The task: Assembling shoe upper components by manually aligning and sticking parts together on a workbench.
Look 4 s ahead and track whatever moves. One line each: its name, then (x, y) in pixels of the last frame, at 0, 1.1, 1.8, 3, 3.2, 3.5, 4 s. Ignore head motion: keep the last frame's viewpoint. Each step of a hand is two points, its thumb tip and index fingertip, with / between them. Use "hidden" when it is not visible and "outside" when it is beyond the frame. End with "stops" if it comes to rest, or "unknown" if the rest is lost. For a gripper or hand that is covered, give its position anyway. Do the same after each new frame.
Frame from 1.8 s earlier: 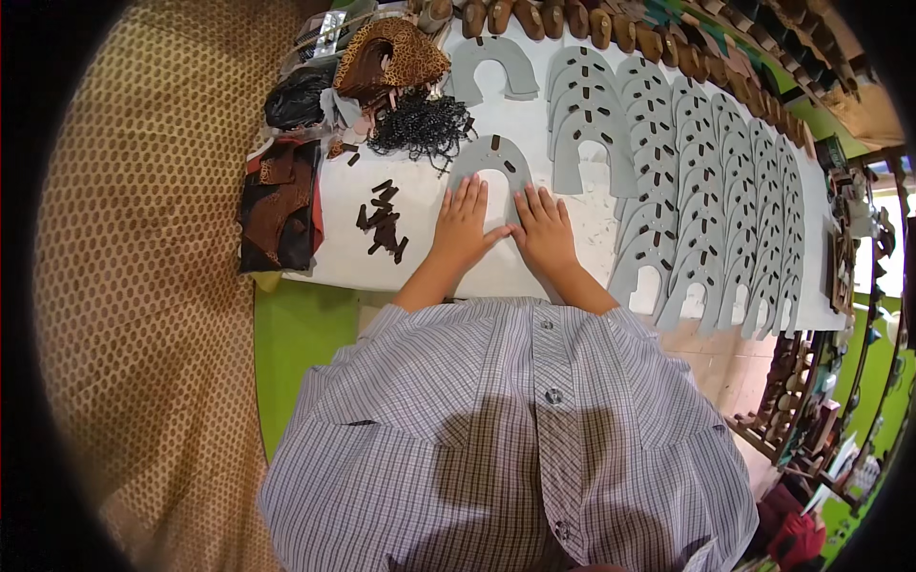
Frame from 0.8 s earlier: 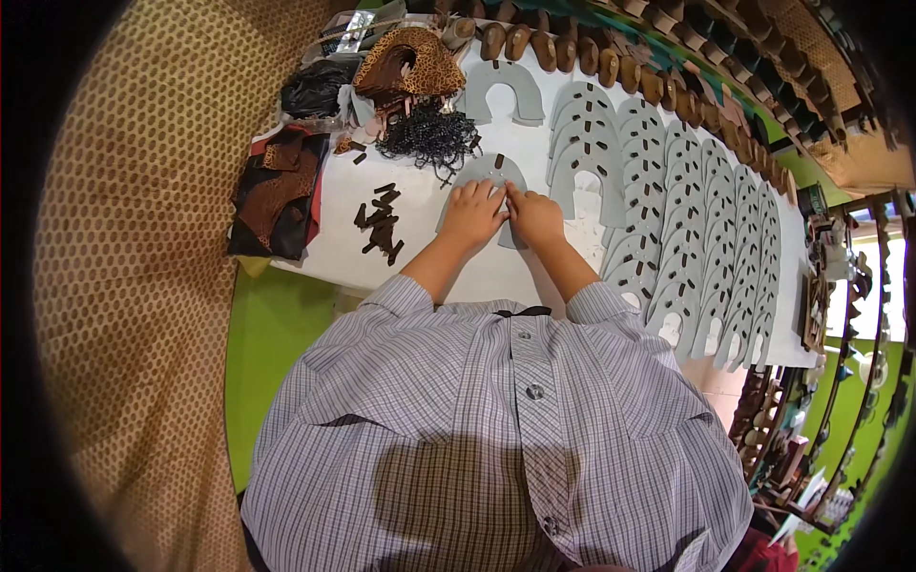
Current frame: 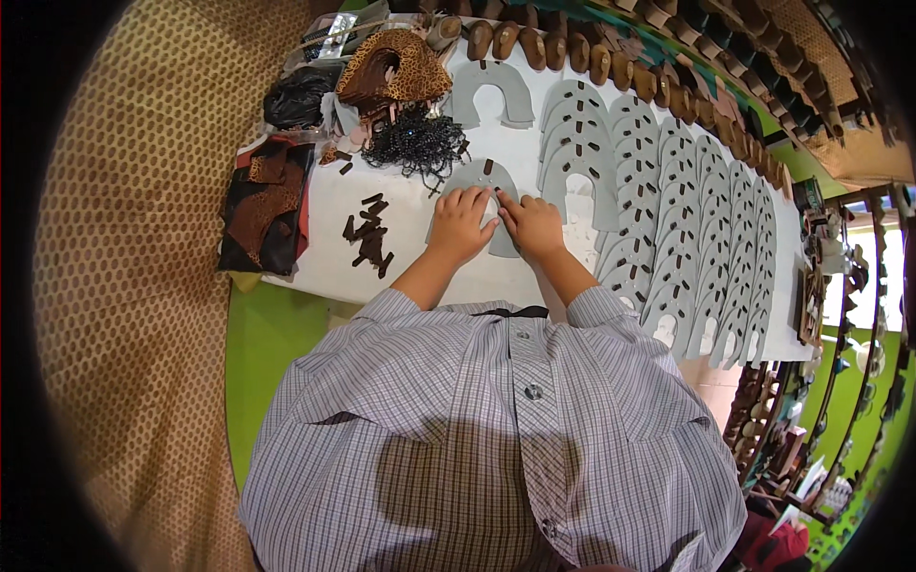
left hand: (495, 221)/(488, 188) (494, 221)/(488, 188) (474, 236)/(466, 206) (361, 218)/(364, 208) (363, 215)/(366, 206) (375, 203)/(373, 200) (459, 185)/(459, 186)
right hand: (503, 213)/(502, 194) (504, 210)/(503, 192) (498, 260)/(504, 226) (510, 275)/(508, 264) stops

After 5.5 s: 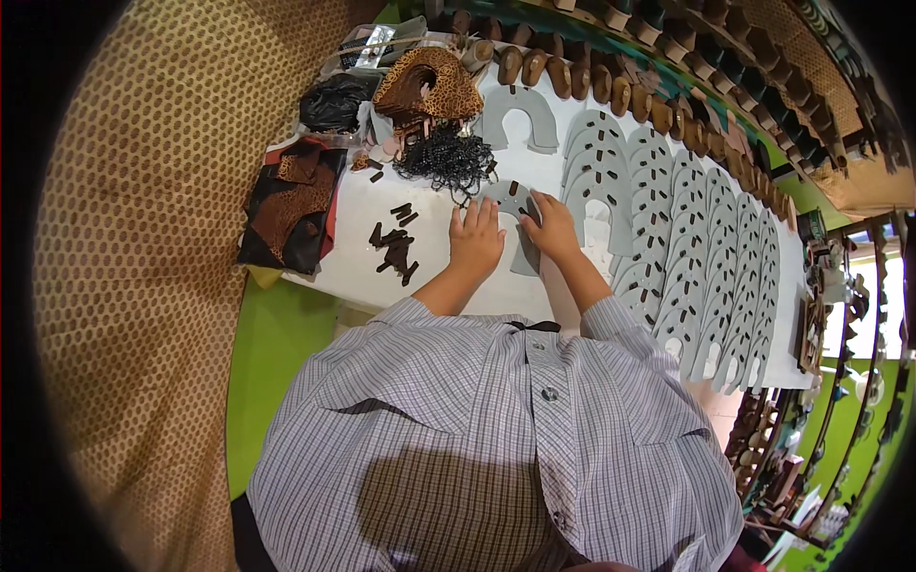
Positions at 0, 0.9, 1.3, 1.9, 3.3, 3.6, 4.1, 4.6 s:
grey U-shaped shoe upper: (510, 200) (505, 199) (503, 200) (495, 203) stops
left hand: (502, 232)/(494, 204) (502, 232)/(496, 203) (500, 232)/(493, 205) (501, 233)/(490, 210) (499, 235)/(487, 209) (498, 235)/(486, 225) (497, 237)/(489, 213) (496, 237)/(482, 207)
right hand: (525, 218)/(534, 191) (499, 200)/(508, 205) (508, 186)/(512, 197) (501, 200)/(505, 199) stops

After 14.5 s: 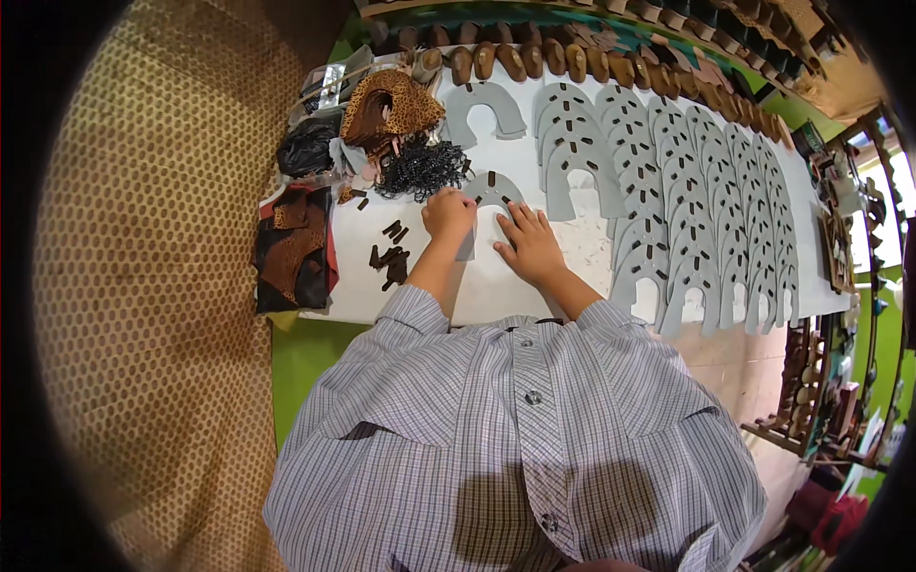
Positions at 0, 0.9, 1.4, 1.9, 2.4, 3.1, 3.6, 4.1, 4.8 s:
grey U-shaped shoe upper: (491, 193) (491, 193) (492, 193) (577, 206) (589, 191) (590, 193) (589, 187) (564, 189) (564, 189)
small dark brown strip: (477, 200) (475, 201) (475, 201) (524, 200) (574, 200) (573, 202) (568, 196) stops
left hand: (470, 205)/(466, 205) (456, 267)/(452, 252) (452, 245)/(451, 238) (529, 172)/(522, 166) (554, 242)/(553, 235) (557, 212)/(551, 208) (549, 201)/(542, 203) (551, 208)/(543, 209) (497, 277)/(491, 249)

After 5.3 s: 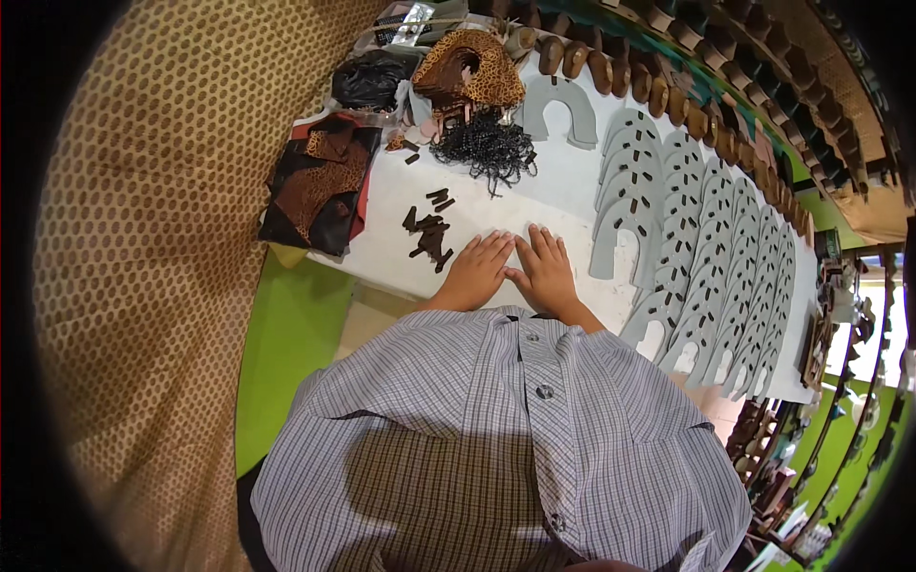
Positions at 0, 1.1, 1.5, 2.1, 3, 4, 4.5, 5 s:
grey U-shaped shoe upper: (555, 92) (551, 95) (559, 100) (544, 206) (539, 221) stops
left hand: (505, 271)/(511, 241) (526, 146)/(526, 138) (542, 132)/(542, 129) (497, 257)/(502, 251) (512, 283)/(514, 244) (515, 275)/(525, 248) (515, 276)/(521, 248) (537, 261)/(536, 225)
right hand: (508, 272)/(520, 238) (593, 151)/(588, 143) (599, 147)/(598, 143) (576, 280)/(578, 271) (530, 294)/(545, 260) (541, 226)/(551, 206) (549, 228)/(556, 216) (544, 237)/(553, 220)

